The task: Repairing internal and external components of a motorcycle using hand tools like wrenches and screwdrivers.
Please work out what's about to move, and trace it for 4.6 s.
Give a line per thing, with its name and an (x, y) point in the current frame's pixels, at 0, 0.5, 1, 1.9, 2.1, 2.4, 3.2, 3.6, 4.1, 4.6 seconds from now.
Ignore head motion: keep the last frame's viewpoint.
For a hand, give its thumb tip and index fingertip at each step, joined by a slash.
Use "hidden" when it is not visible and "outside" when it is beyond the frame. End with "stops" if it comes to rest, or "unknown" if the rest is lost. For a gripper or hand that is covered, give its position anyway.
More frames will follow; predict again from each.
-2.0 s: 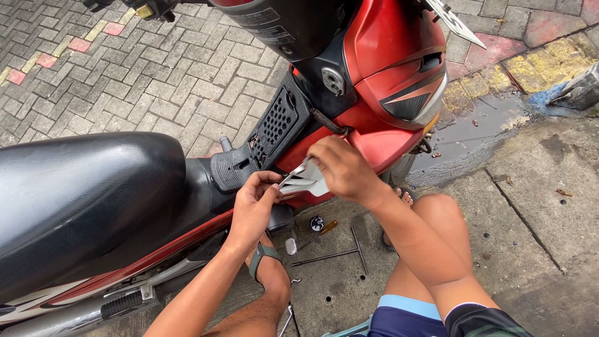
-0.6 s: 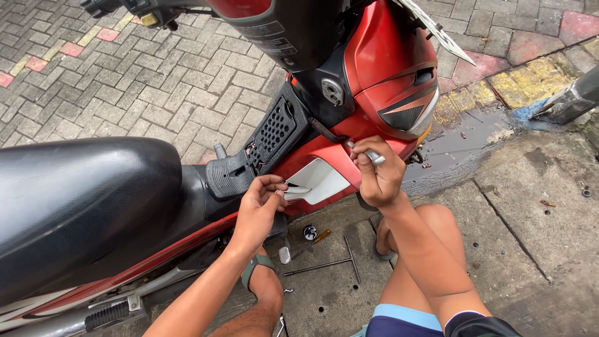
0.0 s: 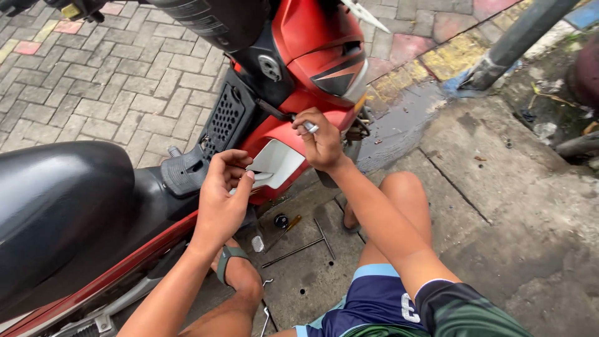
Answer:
silver ring wrench: (303, 124) (305, 122) (314, 119) (310, 117) (306, 112) (285, 120) (275, 147) (321, 129) (312, 115) (272, 120)
left hand: (246, 174)/(244, 154) (265, 165)/(264, 144) (280, 167)/(277, 148) (277, 177)/(276, 162) (278, 168)/(277, 152) (260, 162)/(256, 149) (258, 169)/(248, 152) (265, 171)/(263, 157) (269, 181)/(272, 167) (256, 177)/(258, 162)
right hand: (301, 123)/(296, 124) (303, 121)/(297, 121) (311, 118)/(305, 119) (308, 117)/(302, 116) (304, 111)/(298, 111) (286, 119)/(279, 116) (266, 150)/(256, 150) (325, 131)/(317, 133) (309, 113)/(302, 118) (272, 119)/(266, 119)

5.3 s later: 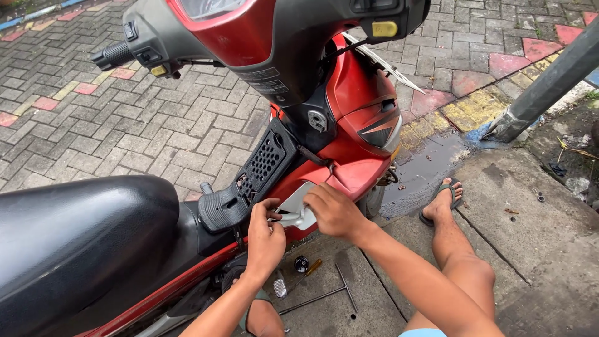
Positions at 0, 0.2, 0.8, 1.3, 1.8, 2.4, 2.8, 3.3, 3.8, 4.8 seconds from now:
silver ring wrench: (314, 194) (338, 191) (338, 163) (300, 179) (318, 193) (341, 171) (308, 163) (302, 193) (326, 175) (346, 179)
left hand: (272, 225)/(278, 202) (277, 227)/(281, 203) (281, 227)/(283, 204) (279, 224)/(281, 203) (280, 228)/(281, 208) (285, 229)/(285, 211) (287, 230)/(288, 213) (290, 240)/(291, 225) (291, 241)/(291, 225) (297, 231)/(299, 215)
right hand: (314, 200)/(304, 201) (336, 197)/(328, 199) (337, 162)/(329, 167) (296, 181)/(293, 181) (311, 200)/(305, 198) (339, 171)/(334, 170) (315, 165)/(309, 159) (294, 198)/(302, 193) (328, 173)/(321, 175) (342, 177)/(332, 179)

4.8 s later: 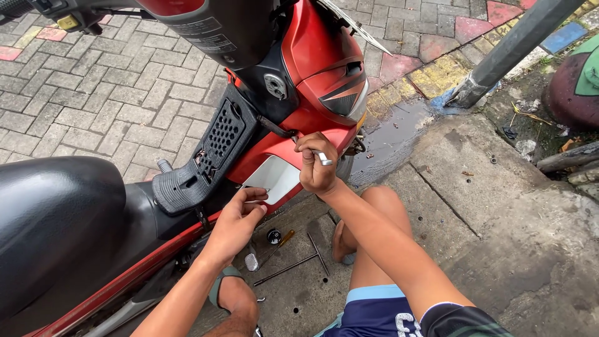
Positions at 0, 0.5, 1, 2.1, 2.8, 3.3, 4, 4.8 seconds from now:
silver ring wrench: (313, 152) (310, 151) (308, 153) (309, 158) (324, 145) (316, 135) (275, 135) (282, 174)
left hand: (264, 209)/(266, 192) (266, 210)/(266, 192) (267, 209)/(269, 191) (266, 209)/(267, 192) (273, 162)/(270, 145) (278, 140)/(282, 128) (252, 148)/(268, 122) (256, 141)/(273, 120)
right hand: (308, 150)/(298, 152) (304, 151)/(296, 153) (302, 155)/(295, 155) (305, 164)/(299, 159) (318, 144)/(313, 145) (309, 134)/(306, 136) (280, 140)/(281, 134) (282, 174)/(281, 176)

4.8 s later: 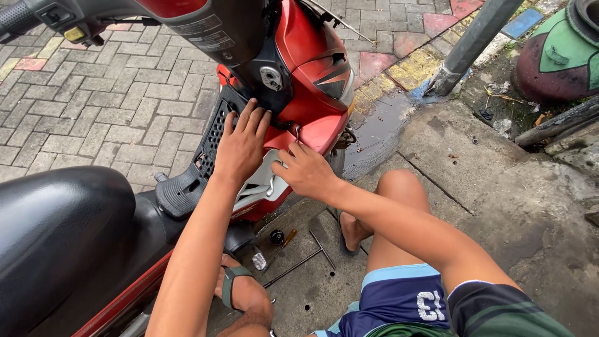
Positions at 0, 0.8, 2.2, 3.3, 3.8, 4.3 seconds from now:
silver ring wrench: (283, 162) (302, 156) (270, 151) (307, 121) (291, 117) (270, 157)
left hand: (254, 135)/(268, 114) (254, 135)/(269, 114) (258, 136)/(270, 117) (266, 133)/(268, 114) (263, 133)/(267, 115) (255, 124)/(267, 120)
right hand: (282, 162)/(281, 164) (293, 160)/(293, 161) (273, 152)/(271, 154) (301, 118)/(290, 125) (287, 117)/(284, 121) (262, 171)/(265, 158)

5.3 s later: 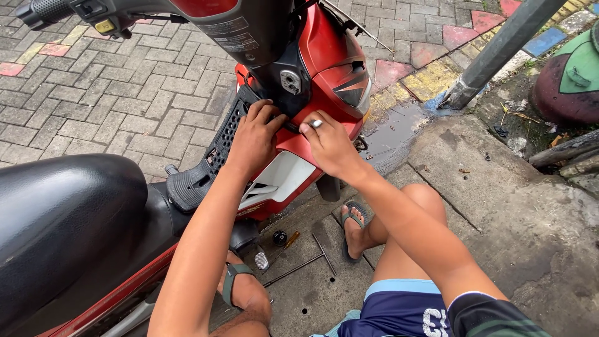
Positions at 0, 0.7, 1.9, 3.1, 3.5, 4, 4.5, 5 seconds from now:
silver ring wrench: (309, 126) (283, 143) (310, 159) (320, 155) (326, 153) (329, 152) (338, 140) (334, 136)
left hand: (271, 129)/(285, 120) (273, 127)/(285, 121) (298, 132)/(285, 121) (300, 134)/(284, 121) (302, 133)/(284, 121) (301, 133)/(284, 119) stops
right hand: (305, 123)/(303, 128) (286, 147)/(284, 147) (305, 163)/(303, 157) (311, 149)/(310, 150) (315, 149)/(313, 150) (317, 146)/(314, 148) (329, 135)/(322, 144) (324, 131)/(318, 140)

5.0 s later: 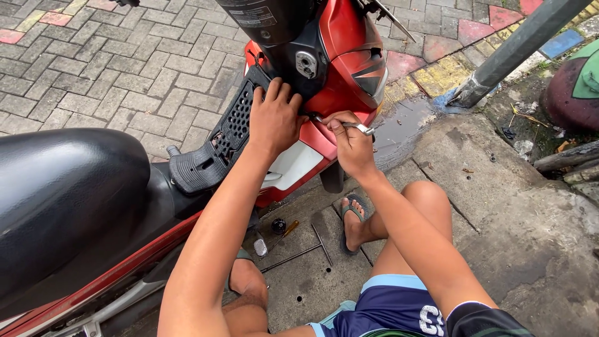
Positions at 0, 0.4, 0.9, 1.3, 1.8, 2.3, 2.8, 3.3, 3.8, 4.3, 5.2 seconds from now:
silver ring wrench: (344, 124) (325, 116) (299, 118) (290, 146) (301, 148) (340, 130) (340, 124) (328, 111) (299, 126) (290, 147) (332, 113)
left hand: (306, 117)/(295, 104) (304, 119)/(293, 105) (291, 112)/(294, 105) (289, 111)/(296, 105) (288, 114)/(295, 105) (301, 114)/(294, 105) (304, 111)/(290, 101) (305, 112)/(290, 102) (299, 114)/(288, 105) stops
right hand: (334, 118)/(328, 128) (316, 112)/(317, 119) (300, 119)/(301, 113) (290, 143)/(293, 148) (293, 147)/(301, 146) (330, 123)/(323, 134) (331, 120)/(324, 131) (319, 109)/(313, 121) (295, 125)/(300, 125) (291, 145)/(291, 149) (325, 109)/(315, 116)

